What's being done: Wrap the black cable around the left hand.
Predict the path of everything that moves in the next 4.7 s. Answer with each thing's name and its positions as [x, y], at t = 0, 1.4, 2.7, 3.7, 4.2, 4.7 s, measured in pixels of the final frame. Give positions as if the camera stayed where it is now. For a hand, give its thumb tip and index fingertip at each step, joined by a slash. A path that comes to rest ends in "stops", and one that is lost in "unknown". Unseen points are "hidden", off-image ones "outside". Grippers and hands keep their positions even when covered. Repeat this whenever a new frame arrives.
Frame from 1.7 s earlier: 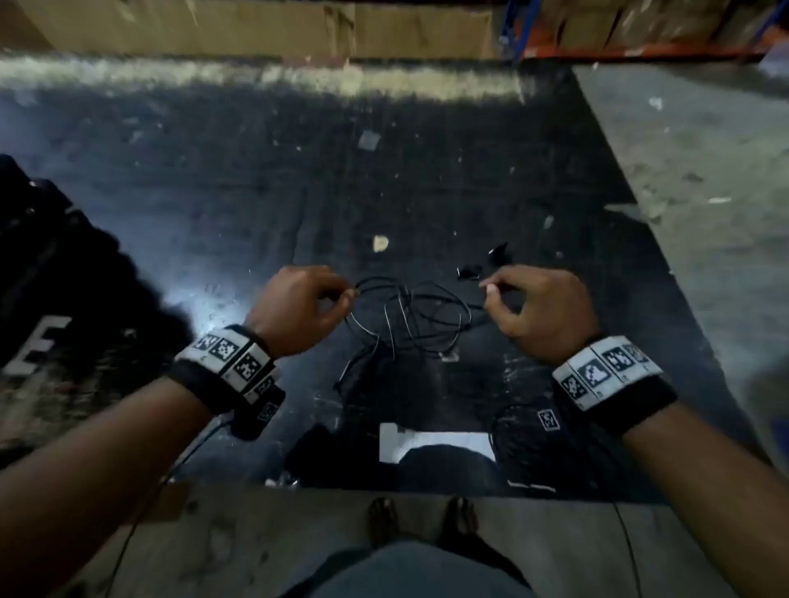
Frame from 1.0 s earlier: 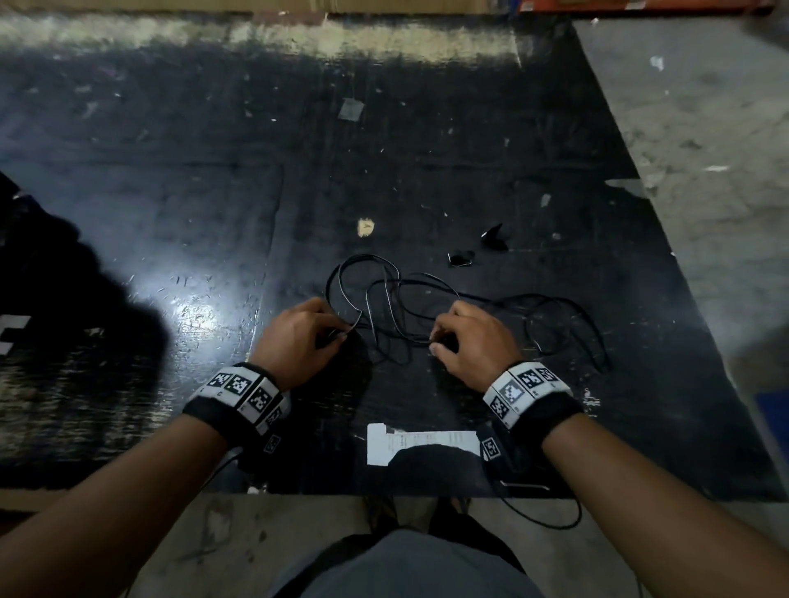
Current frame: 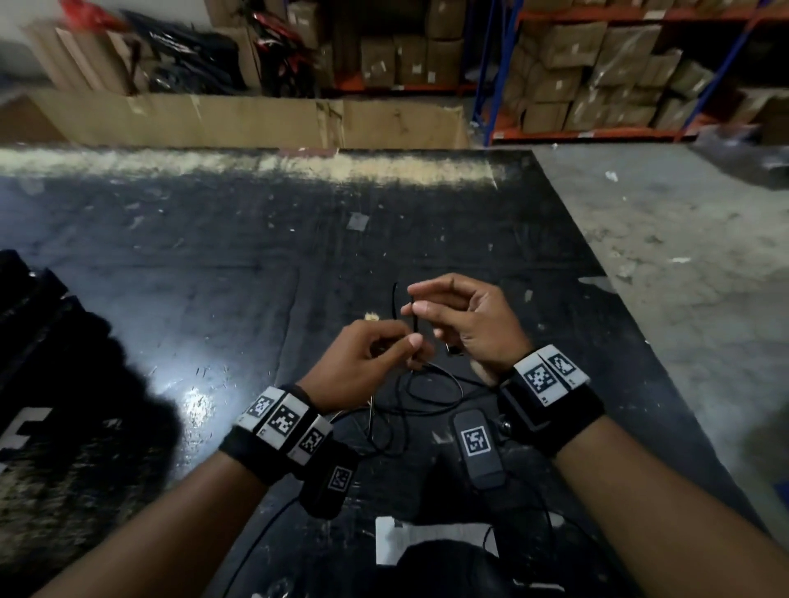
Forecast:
black cable: [413, 382] [363, 284] [367, 319] [356, 300] [339, 279] [316, 197]
left hand: [418, 335]/[423, 352] [196, 78]/[236, 35] [354, 259]/[384, 245] [356, 250]/[403, 242] [343, 241]/[373, 237] [285, 131]/[324, 105]
right hand: [420, 307]/[415, 293] [392, 310]/[387, 334] [379, 250]/[386, 276] [394, 225]/[411, 253] [364, 235]/[374, 255] [363, 305]/[351, 343]

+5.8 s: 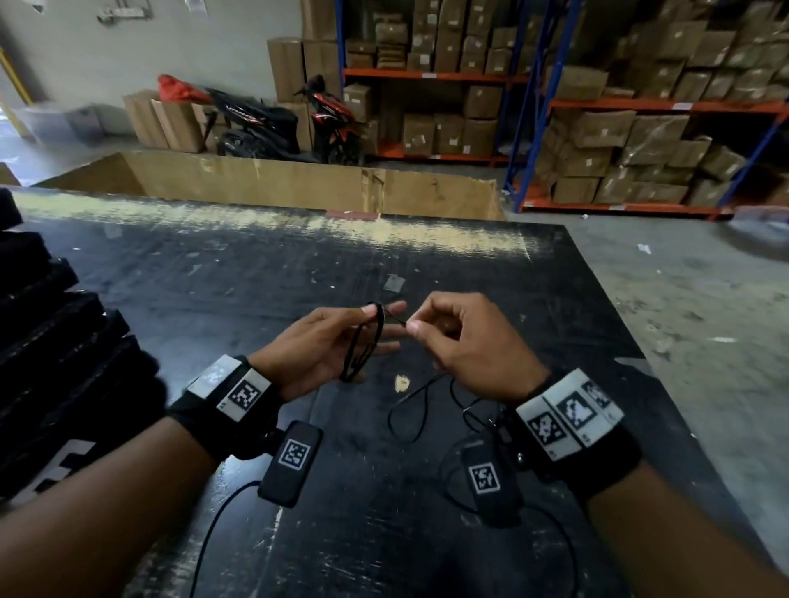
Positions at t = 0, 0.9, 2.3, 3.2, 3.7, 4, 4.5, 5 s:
black cable: [365, 345] [379, 375] [385, 406] [350, 302] [356, 313] [367, 395] [340, 311] [348, 261]
left hand: [373, 311]/[403, 311] [391, 342]/[436, 350] [398, 370]/[443, 377] [339, 264]/[369, 259] [339, 268]/[390, 265] [380, 366]/[381, 402] [346, 281]/[356, 315] [332, 212]/[370, 205]
right hand: [411, 321]/[413, 336] [412, 332]/[431, 353] [416, 349]/[445, 369] [389, 339]/[360, 361] [377, 363]/[409, 396] [385, 346]/[426, 342] [397, 314]/[375, 338] [392, 411]/[384, 431]

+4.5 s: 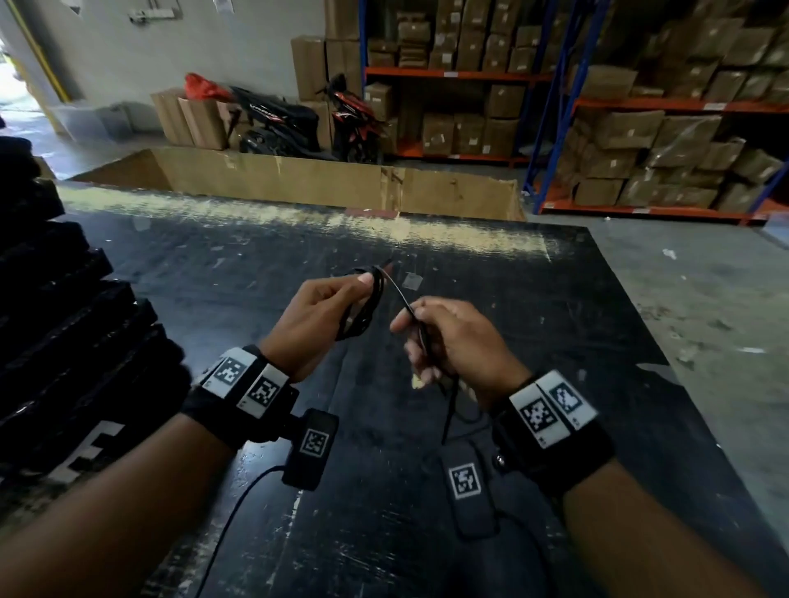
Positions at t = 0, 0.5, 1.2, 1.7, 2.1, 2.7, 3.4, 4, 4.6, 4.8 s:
black cable: [365, 305] [373, 257] [383, 273] [386, 273] [389, 314] [367, 328] [374, 362] [338, 295] [387, 381] [378, 383]
left hand: [372, 276]/[380, 310] [361, 208]/[398, 202] [382, 236]/[406, 234] [375, 254]/[404, 231] [395, 286]/[440, 278] [368, 296]/[398, 287] [382, 331]/[420, 328] [321, 262]/[351, 250] [391, 360]/[426, 362] [381, 360]/[404, 363]
right hand: [420, 310]/[398, 333] [410, 406]/[402, 425] [413, 318]/[392, 333] [402, 351]/[388, 391] [405, 336]/[416, 359] [405, 292]/[397, 317] [413, 312]/[425, 332] [384, 343]/[369, 376] [405, 328]/[419, 349] [395, 313]/[419, 331]

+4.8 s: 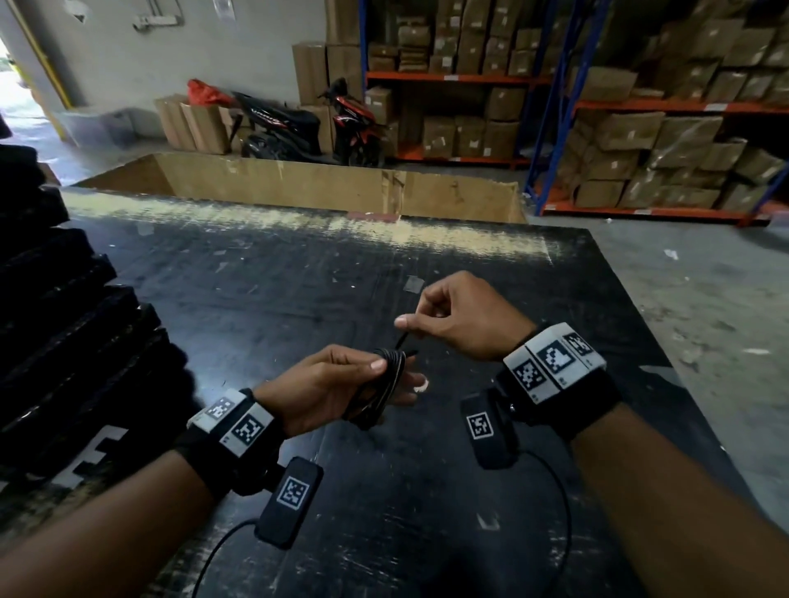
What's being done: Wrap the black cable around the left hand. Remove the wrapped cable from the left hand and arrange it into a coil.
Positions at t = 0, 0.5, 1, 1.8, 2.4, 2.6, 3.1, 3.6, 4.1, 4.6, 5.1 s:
black cable: [380, 387] [355, 311] [381, 354] [384, 380] [416, 414] [422, 414] [441, 447] [459, 463] [450, 453] [461, 446] [483, 386]
black cable tie strap: [540, 408] [540, 408] [540, 408] [540, 408] [540, 408] [540, 408] [540, 408] [540, 408] [545, 402] [554, 380] [517, 378]
left hand: [382, 364]/[406, 366] [338, 281]/[365, 267] [365, 308]/[414, 318] [365, 332]/[392, 356] [411, 360]/[422, 399] [413, 361]/[418, 404] [434, 400]/[439, 437] [454, 420]/[446, 444] [439, 413]/[438, 436] [446, 407]/[449, 433] [464, 353]/[467, 384]
right hand: [396, 317]/[421, 335] [386, 377]/[370, 396] [411, 376]/[419, 380] [393, 379]/[398, 338] [420, 379]/[403, 369] [423, 383]/[415, 361] [443, 412]/[444, 410] [503, 431]/[501, 440] [552, 405]/[538, 386] [554, 384]/[541, 371] [527, 382]/[534, 378]

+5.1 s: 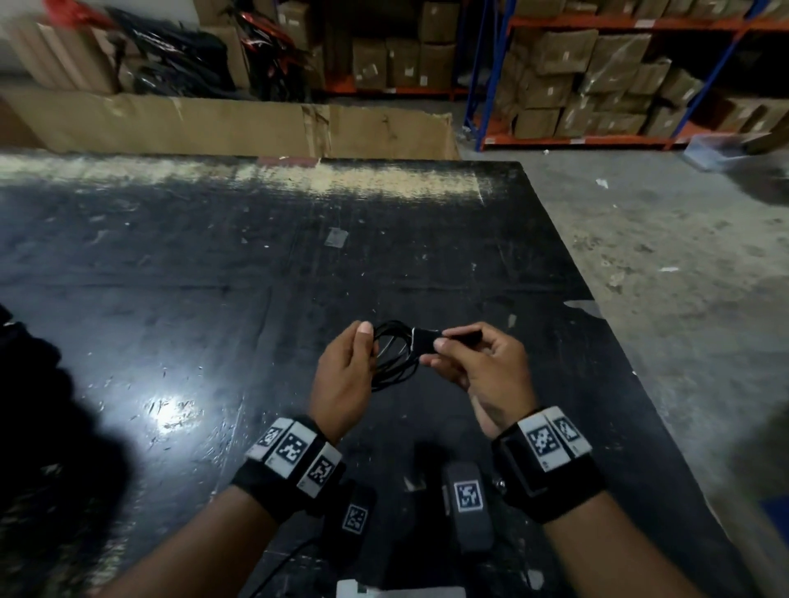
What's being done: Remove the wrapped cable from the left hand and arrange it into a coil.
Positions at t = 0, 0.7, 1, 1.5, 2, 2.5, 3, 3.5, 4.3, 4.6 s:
black cable: [392, 354] [408, 352] [404, 351] [385, 359] [385, 382] [374, 398] [382, 359] [385, 391] [385, 391] [399, 394]
black cable tie strap: [428, 340] [401, 315] [402, 314] [392, 321] [390, 339] [386, 355] [351, 312] [343, 397] [356, 427] [383, 438]
left hand: [368, 320]/[375, 353] [397, 335]/[398, 357] [396, 335]/[394, 336] [372, 319]/[391, 319] [377, 337]/[381, 361] [386, 371]/[387, 386] [352, 328]/[379, 325] [360, 375]/[361, 337] [363, 327]/[377, 374] [379, 359]/[394, 368]
right hand: [439, 343]/[446, 338] [406, 344]/[413, 336] [409, 345]/[406, 333] [396, 360]/[406, 352] [398, 350]/[404, 346] [388, 363]/[401, 335] [385, 370]/[392, 364] [396, 375]/[396, 362] [398, 385]/[412, 368] [401, 383]/[408, 359]

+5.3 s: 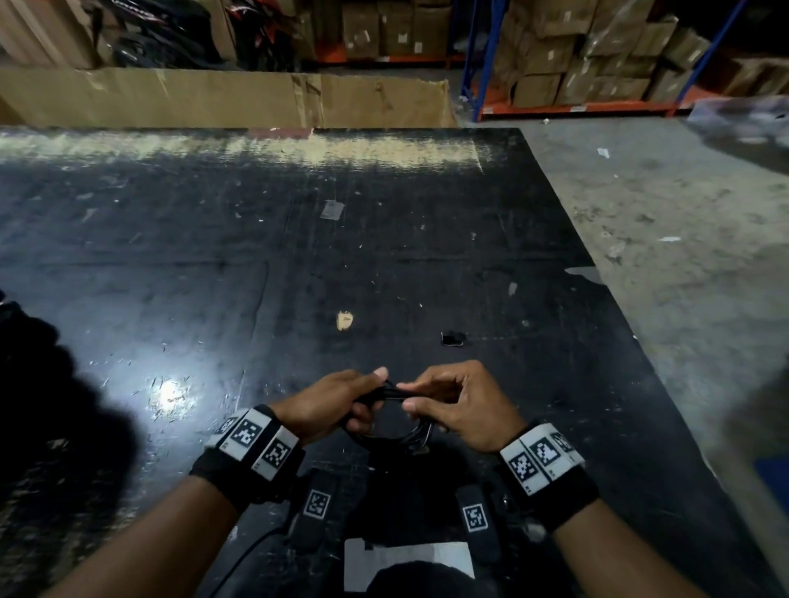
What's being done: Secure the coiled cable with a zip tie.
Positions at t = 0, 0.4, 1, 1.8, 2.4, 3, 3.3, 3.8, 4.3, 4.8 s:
black cable: [392, 417] [378, 399] [372, 353] [364, 346] [365, 364] [394, 333] [397, 333] [392, 331] [378, 344] [392, 368]
black cable tie strap: [385, 454] [377, 430] [366, 383] hidden hidden hidden hidden hidden hidden hidden
black cable tie strap: [452, 338] [452, 338] [426, 319] [382, 342] [394, 362] [386, 348] [378, 305] [381, 308] [380, 318] [391, 338]
left hand: [387, 368]/[383, 401] [364, 361]/[360, 384] [370, 334]/[364, 352] [379, 351]/[375, 344] [373, 359]/[369, 356] [365, 320]/[363, 322] [367, 321]/[359, 315] [362, 312]/[383, 306] [361, 313]/[386, 310] [378, 332]/[393, 341]
right hand: [410, 403]/[407, 392] [470, 332]/[467, 325] [424, 315]/[423, 309] [386, 349]/[393, 341] [385, 364]/[386, 356] [382, 343]/[381, 345] [392, 336]/[386, 331] [388, 337]/[383, 332] [381, 355]/[386, 335] [403, 339]/[405, 331]

